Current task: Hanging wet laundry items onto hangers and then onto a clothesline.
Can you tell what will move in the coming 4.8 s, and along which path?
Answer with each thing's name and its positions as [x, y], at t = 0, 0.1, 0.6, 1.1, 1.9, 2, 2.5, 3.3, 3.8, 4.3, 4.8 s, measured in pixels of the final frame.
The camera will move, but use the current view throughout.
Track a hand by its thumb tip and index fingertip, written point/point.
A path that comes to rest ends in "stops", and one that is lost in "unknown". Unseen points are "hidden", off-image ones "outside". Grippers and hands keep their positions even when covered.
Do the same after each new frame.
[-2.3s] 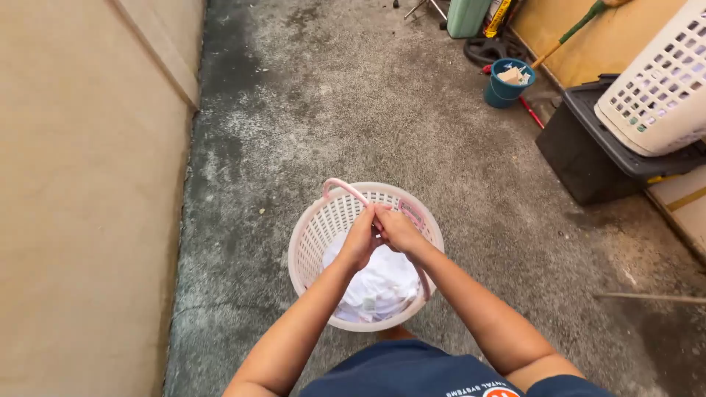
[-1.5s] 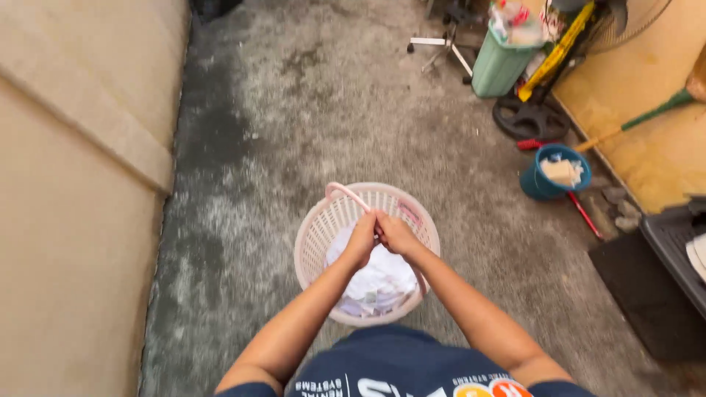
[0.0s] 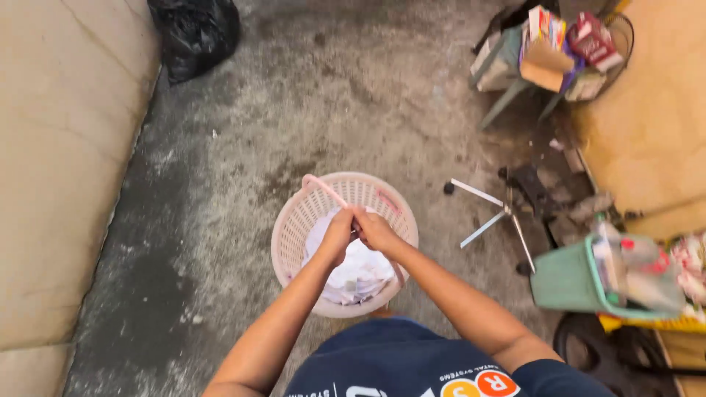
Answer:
pink laundry basket: [344, 245] [347, 209] [361, 97] [357, 65] [361, 51] [361, 52] [367, 64] stops
white shorts with pink floral print: hidden hidden hidden hidden hidden hidden hidden hidden [362, 3] outside outside
left hand: [352, 208]/[363, 213] [354, 169]/[365, 172] [366, 52]/[370, 56] [362, 23]/[368, 26] [364, 25]/[368, 29] [365, 27]/[369, 30] [365, 53]/[366, 54] [365, 92]/[362, 88] [367, 26]/[362, 20] outside outside
right hand: [359, 205]/[359, 229] [358, 164]/[361, 187] [369, 52]/[369, 73] [363, 29]/[363, 42] [367, 28]/[366, 34] [368, 27]/[366, 34] [391, 29]/[392, 27] [379, 90]/[378, 92] outside outside outside

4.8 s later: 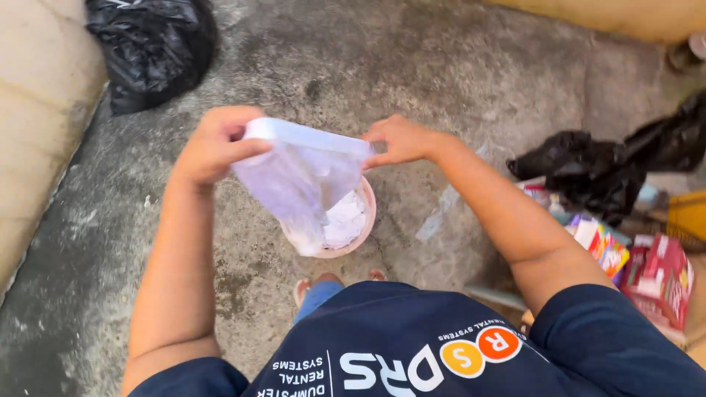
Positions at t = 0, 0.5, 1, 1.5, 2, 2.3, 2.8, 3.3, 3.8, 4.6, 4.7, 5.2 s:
white shorts with pink floral print: [300, 174] [361, 139] [388, 86] outside outside outside [320, 3] [304, 28] [296, 92] outside outside outside
left hand: [269, 147]/[267, 141] [333, 134]/[309, 147] [378, 60]/[363, 49] outside outside outside outside [162, 58]/[156, 54] [124, 86]/[129, 105] unknown
right hand: [365, 170]/[363, 156] [409, 93]/[422, 90] [419, 18]/[440, 10] outside unknown

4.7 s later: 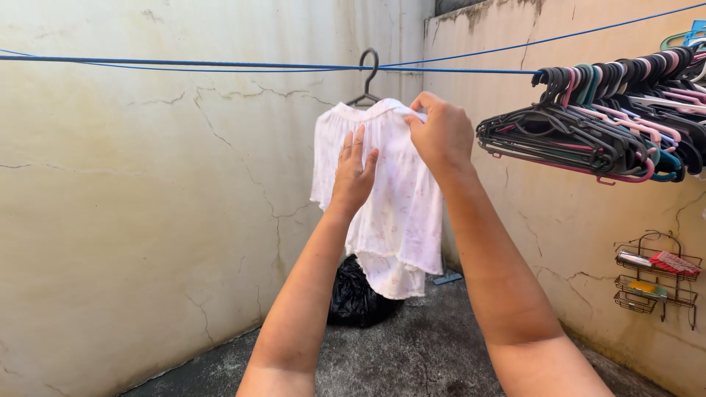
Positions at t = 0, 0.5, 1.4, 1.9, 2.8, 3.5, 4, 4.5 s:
white shorts with pink floral print: [384, 196] [398, 211] hidden hidden hidden [397, 297] stops
black plastic hanger: [365, 104] [379, 119] hidden hidden hidden hidden hidden hidden
left hand: [378, 152]/[362, 125] [385, 189]/[378, 166] outside outside outside [363, 392]/[367, 374] [338, 354]/[341, 357] outside
right hand: [407, 117]/[415, 113] [372, 191]/[363, 174] outside outside outside outside/[375, 390] [359, 393]/[362, 361] [359, 358]/[358, 356]

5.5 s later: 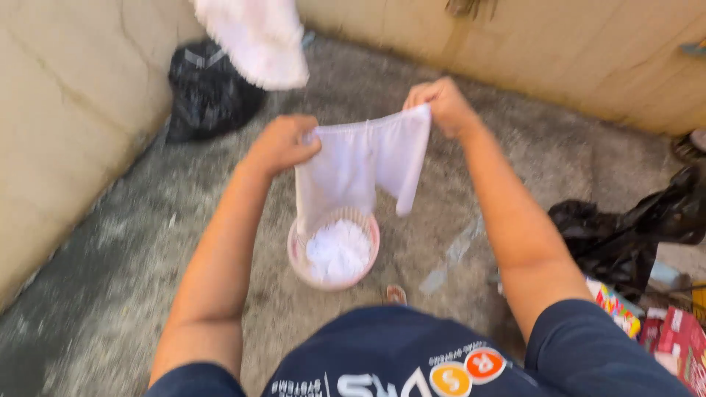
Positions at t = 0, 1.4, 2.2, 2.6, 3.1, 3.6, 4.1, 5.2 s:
plain white shorts: [362, 165] [433, 53] [400, 54] [367, 37] [387, 115] [284, 196] [175, 264] outside
black arched plastic hanger: hidden hidden outside outside outside [267, 117] [83, 314] hidden
left hand: [317, 143]/[312, 136] outside outside outside outside [208, 227]/[211, 246] outside outside
right hand: [412, 114]/[418, 116] outside outside outside [457, 89]/[427, 62] [399, 69]/[385, 65] [225, 84]/[238, 87] outside

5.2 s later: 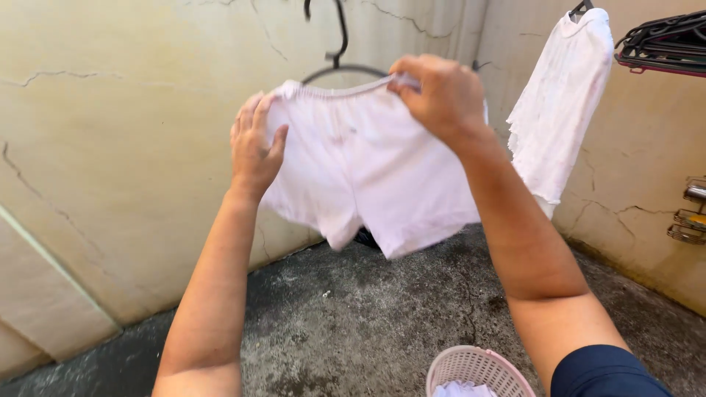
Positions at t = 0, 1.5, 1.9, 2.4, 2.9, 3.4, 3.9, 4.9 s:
plain white shorts: [364, 165] [264, 205] hidden hidden hidden hidden hidden hidden
small white shorts: hidden hidden hidden [474, 392] outside [480, 386] [511, 378] [545, 307]
left hand: [285, 128]/[273, 97] [441, 335]/[445, 329] [493, 373]/[495, 370] [463, 396]/[464, 394] outside [471, 366]/[470, 359] [510, 336]/[521, 326] [542, 299]/[532, 291]
right hand: [388, 86]/[396, 73] [482, 339]/[487, 334] [531, 382]/[532, 379] outside outside outside/[491, 395] [518, 347]/[506, 352] [579, 305]/[588, 317]

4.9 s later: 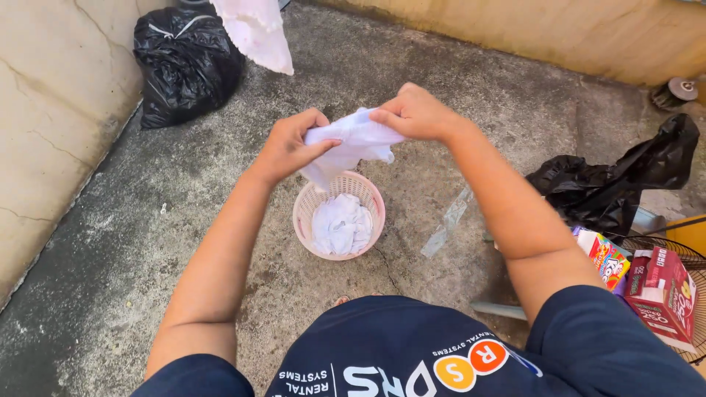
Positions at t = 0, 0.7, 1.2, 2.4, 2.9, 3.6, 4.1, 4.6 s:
small white shorts: [347, 143] [397, 138] [395, 134] [410, 128] [425, 115] [442, 47] [380, 102] [394, 101]
black plastic hanger: hidden hidden hidden hidden hidden outside outside [374, 42]
left hand: [337, 144]/[326, 135] [372, 184]/[362, 184] [348, 107]/[336, 107] [434, 77]/[430, 68] [431, 81]/[434, 67] outside [389, 24]/[379, 29] [351, 103]/[341, 116]
right hand: [377, 120]/[389, 127] [409, 129]/[405, 84] [433, 84]/[437, 78] outside outside outside [410, 94]/[398, 77] [449, 21]/[458, 14]

